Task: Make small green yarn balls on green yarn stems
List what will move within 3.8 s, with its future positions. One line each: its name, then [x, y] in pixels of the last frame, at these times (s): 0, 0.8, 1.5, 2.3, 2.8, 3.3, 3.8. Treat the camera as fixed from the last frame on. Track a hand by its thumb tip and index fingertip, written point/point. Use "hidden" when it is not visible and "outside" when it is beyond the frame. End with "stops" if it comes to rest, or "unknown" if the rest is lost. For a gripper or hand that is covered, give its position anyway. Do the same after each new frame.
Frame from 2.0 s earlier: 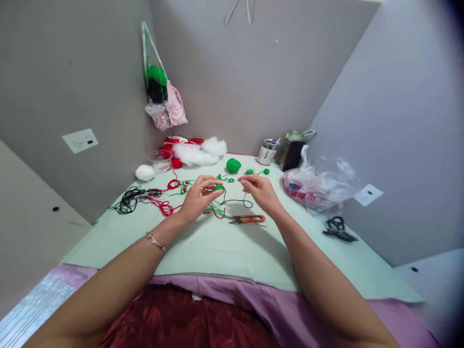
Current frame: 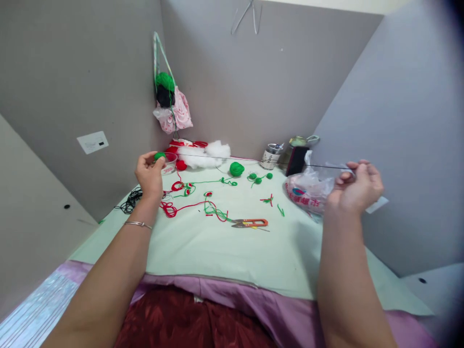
small green crocheted ball: [160, 157] [221, 184] [223, 185] [223, 186] [223, 188] [223, 193] [196, 178]
black thread with needle: [261, 162] [230, 202] [231, 203] [230, 204] [230, 204] [236, 198] hidden
left hand: [163, 157]/[156, 154] [221, 188]/[218, 182] [223, 190]/[219, 184] [222, 187]/[220, 185] [227, 194]/[222, 187] [226, 198]/[226, 191] [201, 184]/[202, 177]
right hand: [360, 165]/[364, 165] [231, 195]/[231, 199] [230, 196]/[230, 200] [229, 196]/[226, 195] [230, 193]/[234, 194] [242, 184]/[243, 187] unknown

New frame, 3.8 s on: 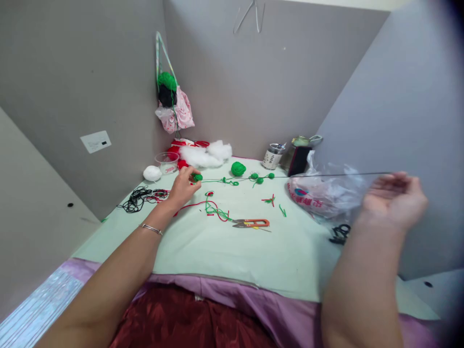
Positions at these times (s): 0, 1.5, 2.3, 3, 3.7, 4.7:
small green crocheted ball: [197, 178] [224, 188] stops
left hand: [202, 183]/[203, 176] [224, 190]/[225, 184] [224, 191]/[222, 184] stops

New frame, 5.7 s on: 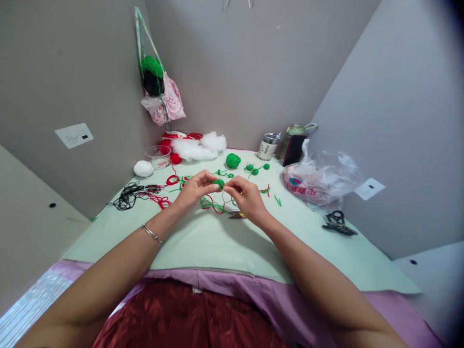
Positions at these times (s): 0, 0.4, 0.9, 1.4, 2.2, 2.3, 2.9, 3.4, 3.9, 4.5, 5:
small green crocheted ball: [219, 184] [217, 182] [219, 183] [219, 183] [221, 187] [222, 189] [220, 193] [218, 189] [216, 183] [219, 184] [219, 186]
black thread with needle: [226, 199] [227, 198] [228, 198] [229, 200] [229, 200] [229, 201] [227, 204] [268, 168] [266, 204] [229, 196] [230, 198]
left hand: [219, 187]/[217, 182] [219, 183]/[216, 179] [218, 183]/[218, 180] [220, 185]/[219, 181] [225, 193]/[224, 187] [226, 195]/[224, 189] [228, 199]/[227, 194] [220, 194]/[218, 186] [217, 185]/[219, 180] [218, 185]/[222, 180] [219, 188]/[222, 182]
right hand: [226, 188]/[225, 192] [223, 187]/[226, 191] [223, 188]/[225, 192] [223, 187]/[225, 192] [226, 185]/[227, 189] [229, 182]/[229, 187] [225, 186]/[226, 192] [353, 120]/[357, 126] [353, 127]/[348, 128] [232, 189]/[228, 193] [233, 192]/[228, 196]

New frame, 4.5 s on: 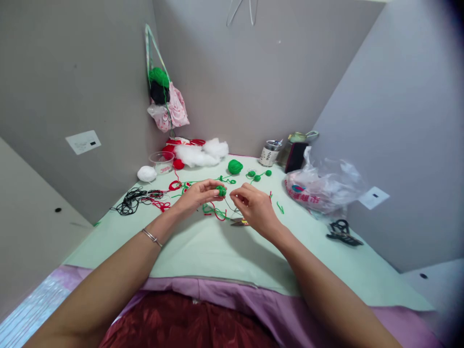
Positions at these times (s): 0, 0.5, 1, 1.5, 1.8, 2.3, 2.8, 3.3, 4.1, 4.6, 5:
black thread with needle: [231, 203] [232, 206] [232, 206] [232, 207] [233, 208] [234, 208] [234, 208] [233, 209] [254, 209] [272, 209] [233, 203]
left hand: [221, 192]/[225, 187] [221, 195]/[224, 189] [222, 195]/[225, 190] [222, 197]/[225, 190] [222, 197]/[226, 192] [224, 200]/[227, 192] [225, 202]/[229, 195] [228, 202]/[227, 195] [221, 197]/[223, 191] [218, 191]/[220, 185] [222, 196]/[225, 188]

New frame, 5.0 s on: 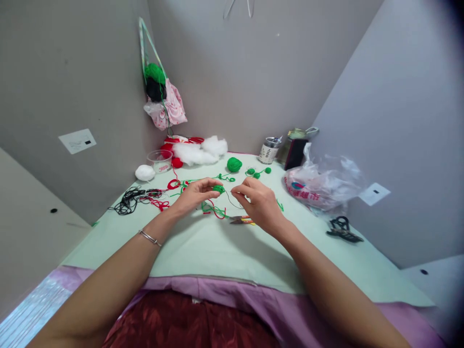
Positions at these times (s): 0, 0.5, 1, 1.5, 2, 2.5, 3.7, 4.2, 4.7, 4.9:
black thread with needle: [232, 201] [231, 203] [231, 204] [234, 204] [234, 206] [235, 206] hidden [258, 200] [237, 201] [230, 202]
left hand: [221, 194]/[223, 186] [222, 196]/[224, 188] [222, 196]/[224, 188] [224, 199]/[226, 189] [224, 201]/[224, 192] [226, 200]/[225, 193] [216, 196]/[215, 190] [211, 191]/[213, 185] [214, 189]/[213, 181] [220, 192]/[219, 184]

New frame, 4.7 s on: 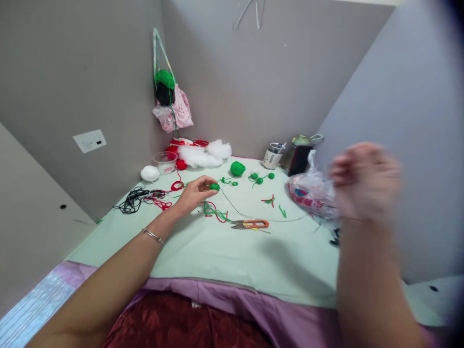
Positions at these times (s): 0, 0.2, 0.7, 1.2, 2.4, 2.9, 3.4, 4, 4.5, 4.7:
small green crocheted ball: [215, 187] [219, 190] [221, 192] [225, 197] [224, 206] [224, 205] [202, 181] [213, 186] [229, 207] [227, 205]
black thread with needle: [240, 206] [233, 206] [234, 207] [233, 210] hidden [278, 171] [261, 182] [237, 197] stops
left hand: [218, 192]/[217, 184] [224, 196]/[222, 188] [225, 199]/[224, 190] [229, 204]/[227, 194] [231, 211]/[228, 206] [226, 200]/[229, 202] [203, 176]/[208, 177] [213, 183]/[221, 185] [231, 200]/[233, 204] [231, 198]/[233, 203]

